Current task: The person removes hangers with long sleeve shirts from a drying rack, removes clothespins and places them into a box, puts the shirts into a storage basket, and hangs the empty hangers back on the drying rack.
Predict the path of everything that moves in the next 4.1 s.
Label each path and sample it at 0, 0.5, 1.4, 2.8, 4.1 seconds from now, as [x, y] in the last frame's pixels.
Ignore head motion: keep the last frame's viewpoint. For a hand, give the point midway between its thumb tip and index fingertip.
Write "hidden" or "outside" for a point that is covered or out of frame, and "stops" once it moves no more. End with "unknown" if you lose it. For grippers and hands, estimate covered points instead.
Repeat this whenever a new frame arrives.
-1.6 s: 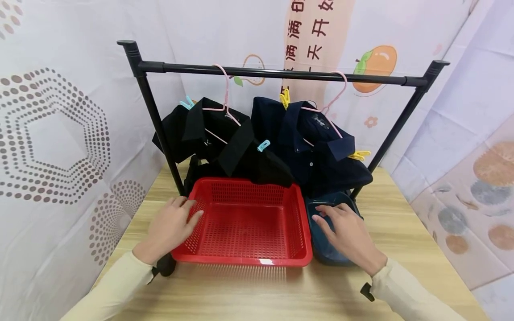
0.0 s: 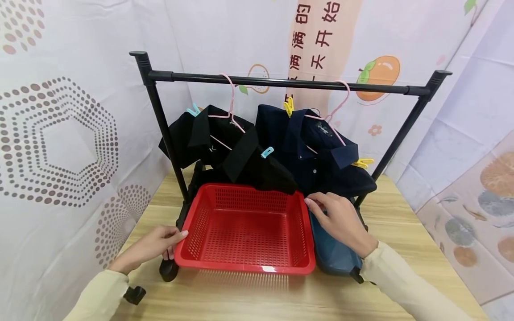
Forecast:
black collared shirt: [226, 154] [226, 154] [232, 155] [257, 177] [241, 214]
pink hanger: [231, 116] [231, 116] [230, 112] [263, 127] [252, 176]
light blue clothespin: [267, 152] [267, 152] [273, 141] [316, 166] [297, 205]
light blue clothespin: [194, 111] [194, 111] [194, 113] [197, 139] [194, 192]
right hand: [305, 204] [289, 180] [288, 163] [332, 190] [312, 225]

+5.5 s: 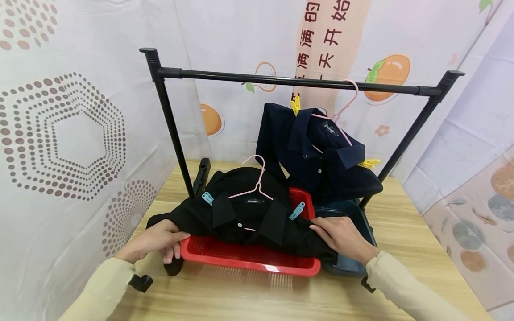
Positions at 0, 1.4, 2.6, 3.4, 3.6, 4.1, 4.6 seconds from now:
light blue clothespin: [208, 198] [197, 204] stops
left hand: [181, 244] [192, 212] [197, 214] [192, 216] [190, 210] stops
right hand: [311, 230] [312, 223] [310, 217] [314, 214] [312, 215] [301, 217] [300, 214]

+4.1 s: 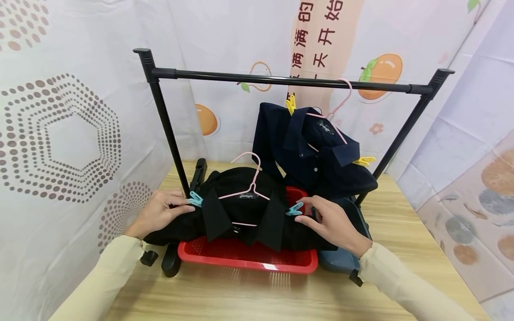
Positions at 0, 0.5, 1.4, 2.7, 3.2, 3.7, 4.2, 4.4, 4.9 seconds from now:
light blue clothespin: [295, 210] [295, 208] [295, 210] [315, 205] [320, 206] [329, 209] [338, 210] [340, 212] [346, 217]
right hand: [298, 215] [297, 213] [297, 214] [317, 207] [321, 208] [332, 211] [341, 213] [343, 213] [349, 218]

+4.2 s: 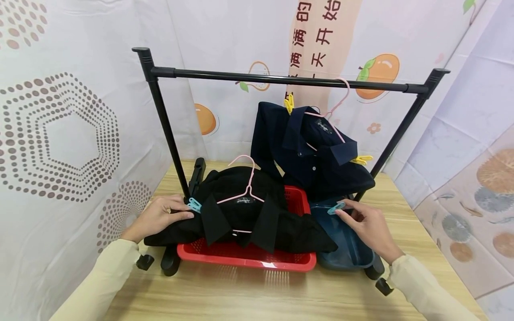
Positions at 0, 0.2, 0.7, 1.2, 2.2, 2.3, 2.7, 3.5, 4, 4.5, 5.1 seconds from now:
light blue clothespin: [337, 208] [338, 210] [344, 215] [349, 221] [356, 236] [357, 237] [355, 242] [349, 251] stops
right hand: [339, 211] [341, 212] [347, 216] [352, 222] [357, 234] [357, 236] [354, 239] [351, 249] [348, 235] [309, 220] [233, 207]

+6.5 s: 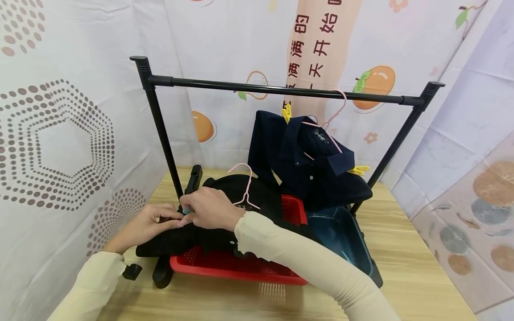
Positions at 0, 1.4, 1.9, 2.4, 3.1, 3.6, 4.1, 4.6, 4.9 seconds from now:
pink hanger: [247, 196] [247, 189] [249, 180] [249, 182] [246, 193] [245, 199] stops
light blue clothespin: [186, 211] [198, 205] [214, 204] [226, 205] [241, 210] [252, 211] [260, 209] [271, 208] [281, 207]
right hand: [181, 221] [190, 212] [208, 210] [220, 210] [236, 213] [248, 213] [257, 211] [269, 209] [280, 210]

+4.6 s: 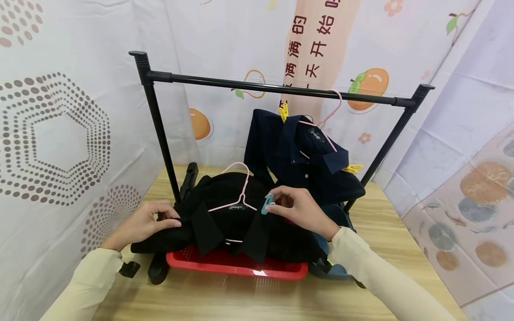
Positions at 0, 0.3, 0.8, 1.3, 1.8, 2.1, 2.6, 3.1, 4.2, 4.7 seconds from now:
light blue clothespin: [267, 204] [277, 204] [292, 207] [307, 210] [318, 213] [326, 217] [335, 226] [334, 233] [333, 241] [332, 245]
right hand: [266, 205] [276, 206] [292, 209] [309, 211] [319, 214] [326, 218] [334, 227] [332, 236] [334, 245] [333, 242]

